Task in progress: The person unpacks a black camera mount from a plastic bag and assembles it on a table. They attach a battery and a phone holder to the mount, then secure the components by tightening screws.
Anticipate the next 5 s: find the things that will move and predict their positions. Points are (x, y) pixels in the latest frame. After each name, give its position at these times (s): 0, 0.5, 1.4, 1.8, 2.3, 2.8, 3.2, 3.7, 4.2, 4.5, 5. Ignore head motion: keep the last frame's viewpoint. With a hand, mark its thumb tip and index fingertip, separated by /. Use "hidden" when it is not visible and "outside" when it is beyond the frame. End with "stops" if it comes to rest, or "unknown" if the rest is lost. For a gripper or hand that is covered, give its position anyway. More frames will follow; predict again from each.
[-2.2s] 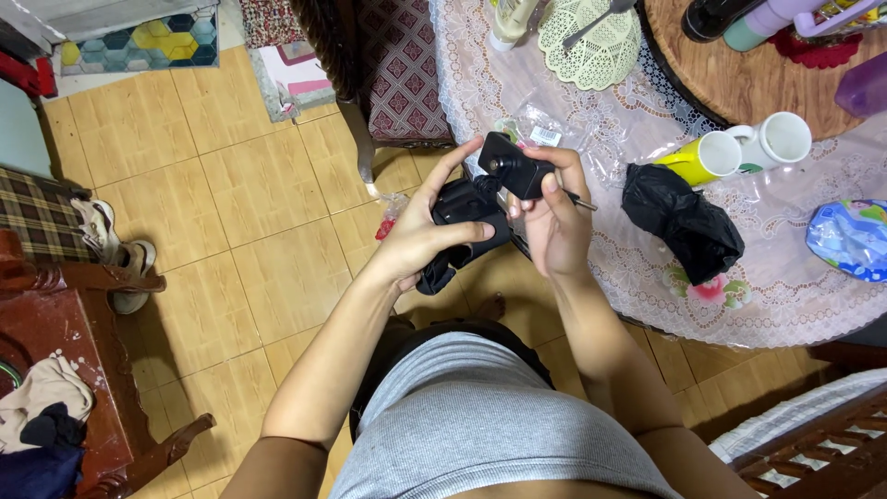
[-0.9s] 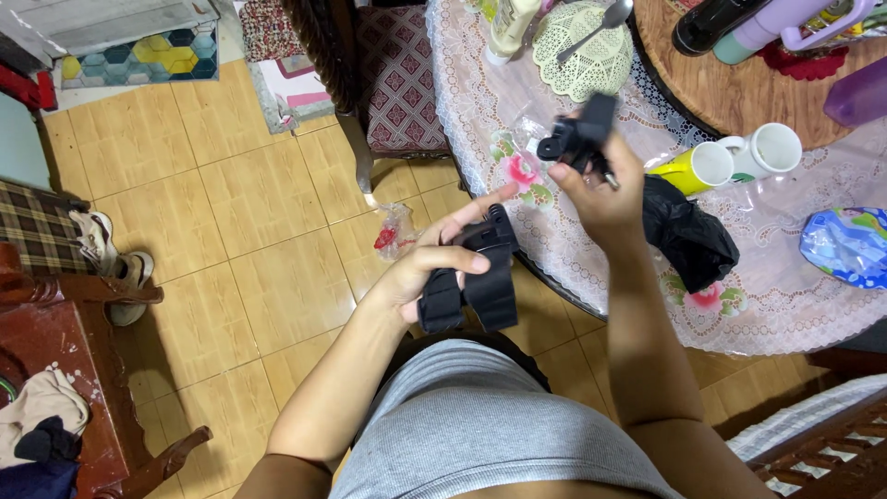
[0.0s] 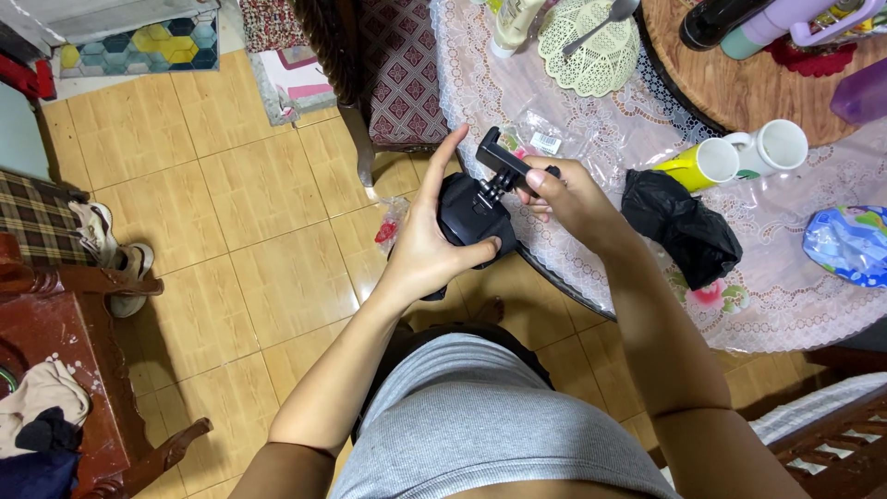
black camera mount with straps: (473, 218) (469, 218) (462, 214) (459, 212) (462, 213) (459, 217) (456, 219) (455, 231) (462, 232) (458, 236) (447, 233)
black phone holder clamp: (511, 162) (506, 161) (513, 161) (499, 174) (505, 175) (495, 181) (490, 180) (496, 206) (503, 190) (491, 184) (491, 171)
black thumb screw: hidden hidden hidden hidden hidden (533, 204) (525, 201) (544, 183) (542, 177) (530, 176) (532, 162)
left hand: (495, 245)/(460, 122) (494, 245)/(464, 127) (483, 241)/(461, 125) (480, 241)/(469, 135) (485, 251)/(467, 139) (494, 221)/(473, 160) (479, 207)/(466, 151) (492, 224)/(471, 165) (477, 198)/(476, 160) (451, 179)/(468, 145) (434, 184)/(460, 137)
right hand: (529, 177)/(523, 202) (519, 182)/(518, 198) (516, 187)/(523, 194) (502, 198)/(511, 204) (503, 207)/(521, 198) (504, 211)/(512, 215) (508, 202)/(502, 212) (492, 181)/(481, 167) (494, 163)/(487, 152) (483, 163)/(476, 148) (481, 151)/(475, 148)

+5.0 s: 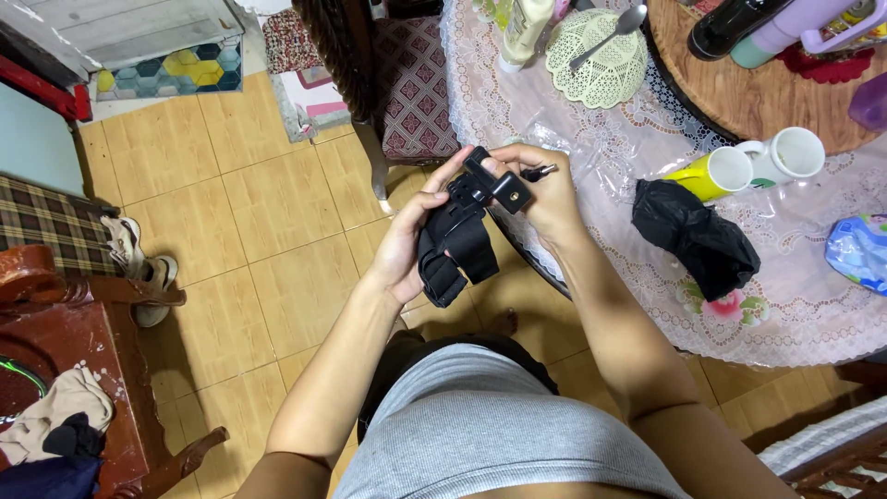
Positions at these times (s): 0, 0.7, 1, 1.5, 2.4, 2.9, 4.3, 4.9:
black camera mount with straps: (456, 243) (463, 249) (462, 253) (466, 252) (465, 219) (456, 219) (436, 205) (435, 204)
black phone holder clamp: (499, 182) (513, 196) (511, 186) (494, 180) (455, 129) (450, 131) (461, 148) (474, 152)
black thumb screw: (539, 172) (550, 182) (541, 170) (527, 144) (565, 169) (470, 180) (487, 190) (495, 195)
left hand: (441, 196)/(467, 150) (472, 207)/(484, 169) (465, 197)/(495, 187) (464, 186)/(491, 199) (428, 148)/(466, 155) (421, 154)/(445, 165) (442, 174)/(440, 164) (452, 175)/(448, 166)
right hand: (488, 163)/(482, 161) (504, 175)/(500, 160) (501, 171)/(492, 159) (489, 157)/(480, 148) (560, 174)/(565, 129) (485, 192)/(488, 175) (487, 211)/(515, 193) (508, 189)/(505, 201)

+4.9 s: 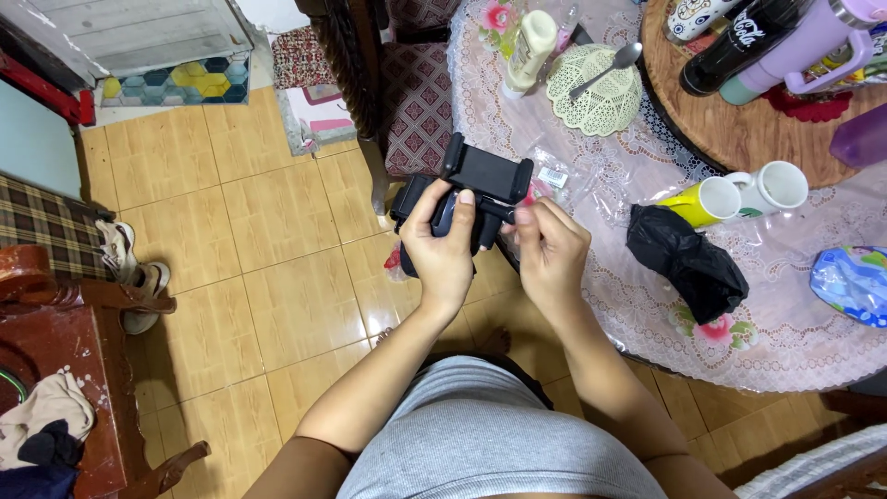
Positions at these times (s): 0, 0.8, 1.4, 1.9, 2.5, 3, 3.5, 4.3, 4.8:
black camera mount with straps: (446, 218) (447, 217) (454, 225) (459, 223) (464, 229) (474, 233) (457, 231) (463, 227) (471, 238)
black phone holder clamp: (486, 171) (490, 177) (499, 184) (486, 174) (498, 178) (499, 183) (498, 185) (504, 190) (482, 189)
left hand: (465, 191)/(461, 182) (470, 200)/(465, 186) (478, 202)/(471, 186) (466, 195)/(472, 191) (476, 196)/(479, 191) (477, 198)/(486, 196) (478, 202)/(477, 199) (484, 205)/(482, 197) (466, 205)/(478, 206)
right hand: (517, 207)/(514, 218) (512, 218)/(523, 218) (513, 221)/(524, 210) (503, 223)/(522, 212) (507, 227)/(527, 219) (507, 235)/(528, 216) (500, 235)/(526, 220) (513, 231)/(511, 249) (499, 224)/(509, 215)

